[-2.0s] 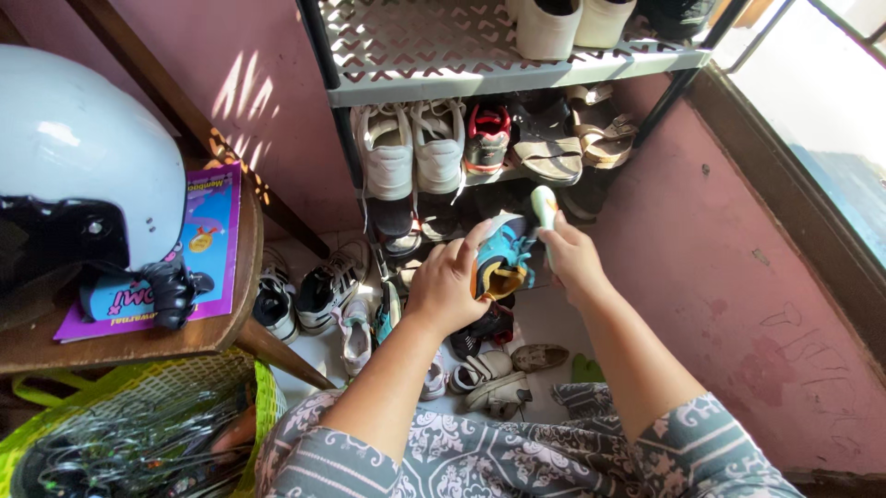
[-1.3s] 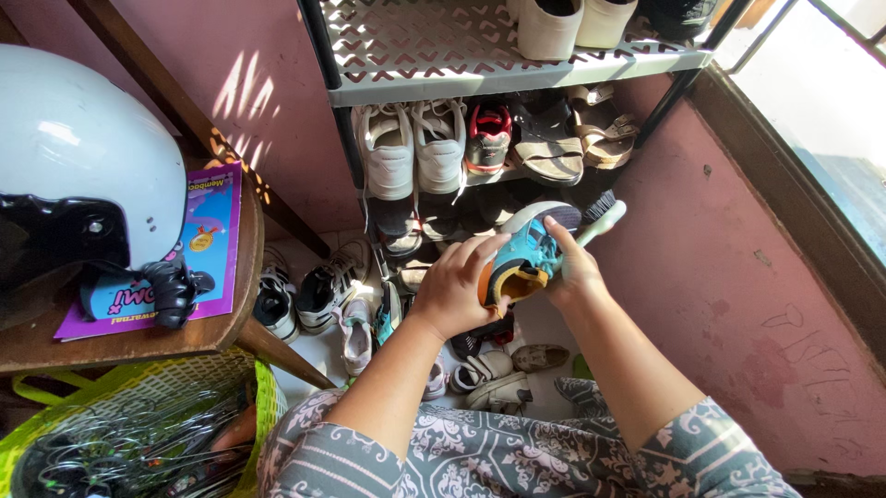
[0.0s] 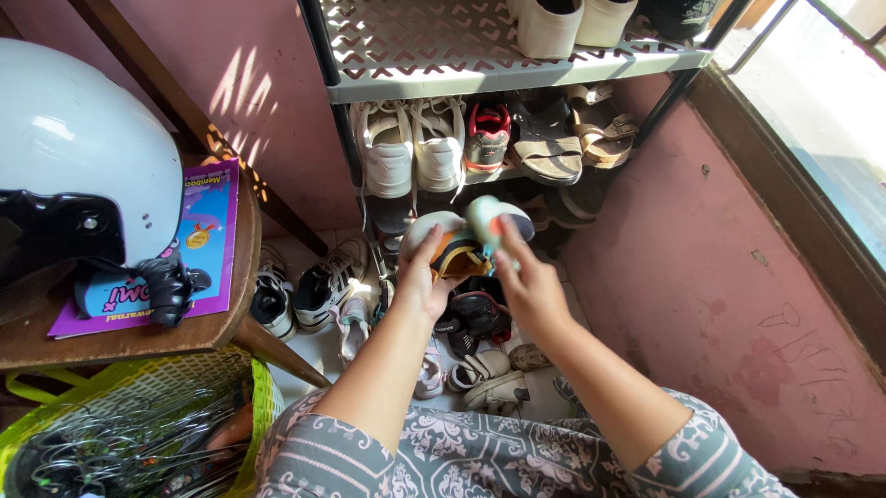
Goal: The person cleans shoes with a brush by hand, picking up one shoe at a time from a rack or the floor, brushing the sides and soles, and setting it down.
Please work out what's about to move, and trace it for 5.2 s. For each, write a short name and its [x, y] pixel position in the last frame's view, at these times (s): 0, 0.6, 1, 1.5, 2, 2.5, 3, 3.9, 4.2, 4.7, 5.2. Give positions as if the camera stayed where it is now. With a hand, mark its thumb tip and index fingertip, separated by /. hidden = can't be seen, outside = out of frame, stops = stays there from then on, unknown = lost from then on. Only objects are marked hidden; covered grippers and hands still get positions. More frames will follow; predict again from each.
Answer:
blue and orange child's sneaker: [460, 243] [465, 237] [457, 241] [465, 235] [478, 235] [472, 232] [464, 237] [470, 234] [468, 238] [462, 237] [462, 234]
pale green shoe brush: [490, 228] [512, 207] [484, 230] [517, 209] [529, 200] [534, 199] [513, 210] [531, 195] [500, 226] [496, 225] [532, 188]
left hand: [437, 230]/[430, 221] [434, 225]/[432, 217] [446, 230]/[422, 226] [437, 223]/[420, 221] [455, 230]/[429, 227] [431, 218]/[416, 222] [418, 219]/[434, 220] [408, 223]/[434, 228] [408, 227]/[429, 228] [401, 229]/[432, 237] [395, 231]/[426, 233]
right hand: [495, 256]/[505, 217] [519, 231]/[529, 198] [493, 260]/[498, 229] [522, 233]/[532, 201] [530, 218]/[540, 193] [530, 216]/[546, 188] [511, 228]/[523, 193] [538, 220]/[543, 190] [507, 257]/[513, 226] [508, 252]/[512, 225] [536, 220]/[547, 189]

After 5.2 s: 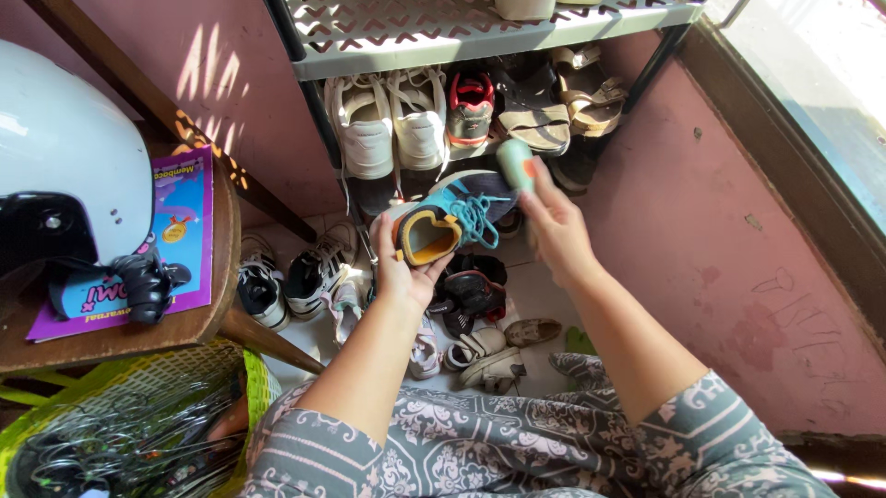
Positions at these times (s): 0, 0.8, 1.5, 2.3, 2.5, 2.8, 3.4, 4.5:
blue and orange child's sneaker: [450, 219] [462, 202] [449, 158] [372, 104] [359, 65] [339, 39] [315, 38] [315, 38]
pale green shoe brush: [521, 170] [530, 190] [496, 189] [468, 120] [453, 47] [439, 27] outside [498, 290]
left hand: [380, 217]/[413, 219] [392, 215]/[423, 214] [410, 221]/[446, 208] [365, 202]/[394, 188] [366, 201]/[390, 187] [377, 202]/[395, 188] [385, 198]/[402, 187] [345, 225]/[349, 222]
right hand: [526, 203]/[536, 170] [495, 228]/[518, 195] [451, 226]/[472, 190] [420, 154]/[421, 137] [419, 79]/[420, 78] [377, 95]/[394, 64] [356, 44]/[387, 38] [492, 303]/[495, 299]

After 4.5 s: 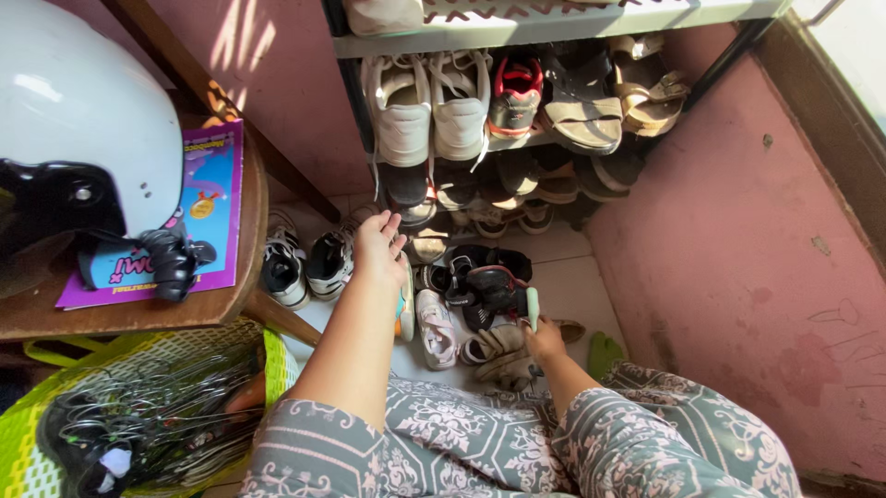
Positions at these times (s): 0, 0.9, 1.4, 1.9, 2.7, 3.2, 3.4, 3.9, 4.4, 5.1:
pale green shoe brush: [532, 307] [479, 329] [491, 309] [485, 297] [589, 238] [620, 234] [597, 223] [576, 203] [516, 237] [549, 223]
black and red child's sneaker: [496, 286] [513, 299] [505, 301] [516, 300] [505, 253] [516, 231] [509, 234] [505, 235] [486, 249] [487, 246]
left hand: [386, 216]/[390, 212] [421, 281]/[424, 260] [429, 282]/[424, 263] [431, 279]/[423, 258] [461, 253]/[452, 257] [473, 228]/[479, 230] [477, 239]/[486, 235] [470, 252]/[478, 237] [451, 242]/[491, 253] [459, 252]/[493, 264]
right hand: [523, 321]/[527, 317] [500, 341]/[498, 327] [502, 322]/[508, 307] [509, 301]/[503, 295] [547, 241]/[547, 248] [570, 223]/[567, 237] [567, 230]/[556, 239] [569, 228]/[598, 191] [515, 270]/[530, 226] [537, 256]/[554, 217]

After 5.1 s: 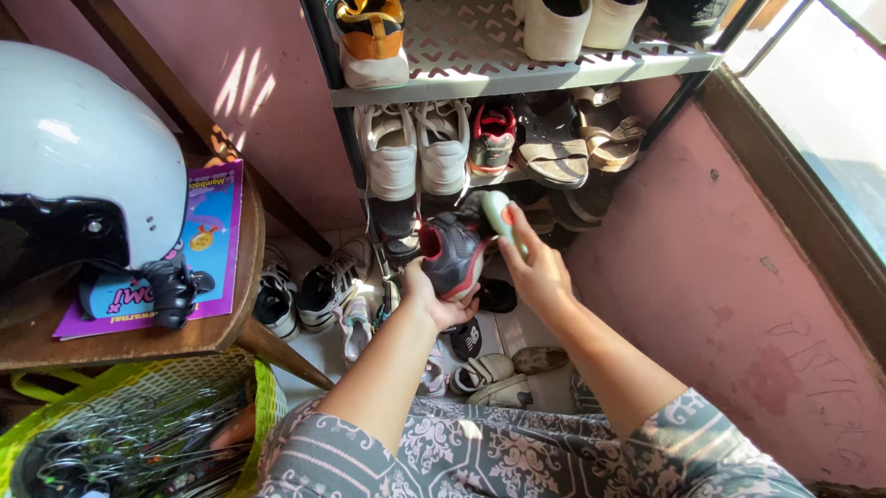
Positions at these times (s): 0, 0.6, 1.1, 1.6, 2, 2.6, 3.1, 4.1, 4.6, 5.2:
pale green shoe brush: [501, 219] [437, 288] [438, 277] [467, 250] [454, 283] [514, 217] [514, 212] [460, 267] [465, 259] [519, 215]
black and red child's sneaker: [455, 250] [447, 236] [441, 229] [452, 245] [444, 240] [461, 245] [462, 238] stops
right hand: [495, 249]/[506, 213] [454, 299]/[454, 254] [453, 316]/[455, 272] [475, 286]/[488, 249] [455, 319]/[466, 274] [501, 241]/[519, 204] [507, 234]/[529, 196] [468, 285]/[487, 240] [475, 284]/[490, 242] [511, 237]/[531, 204]

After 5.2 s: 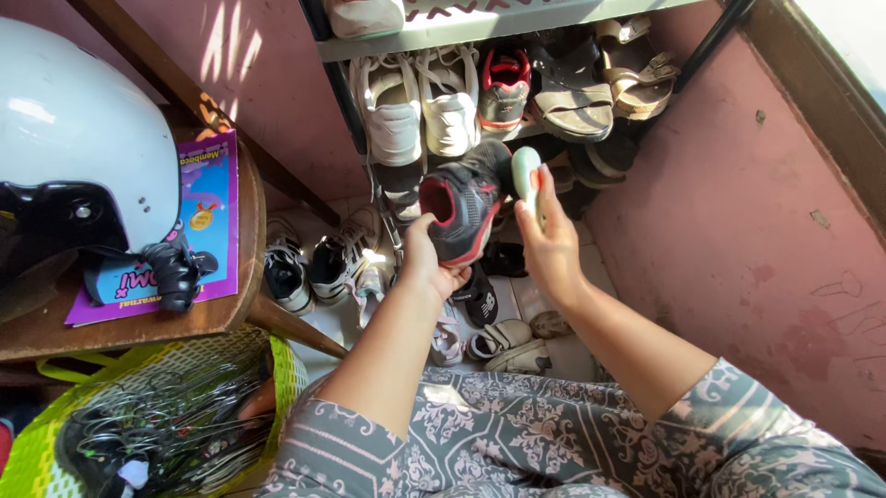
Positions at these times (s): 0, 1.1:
pale green shoe brush: [527, 180] [454, 252]
black and red child's sneaker: [467, 205] [417, 207]
left hand: [432, 216]/[459, 223] [401, 225]/[434, 217]
right hand: [519, 204]/[540, 167] [466, 281]/[476, 230]

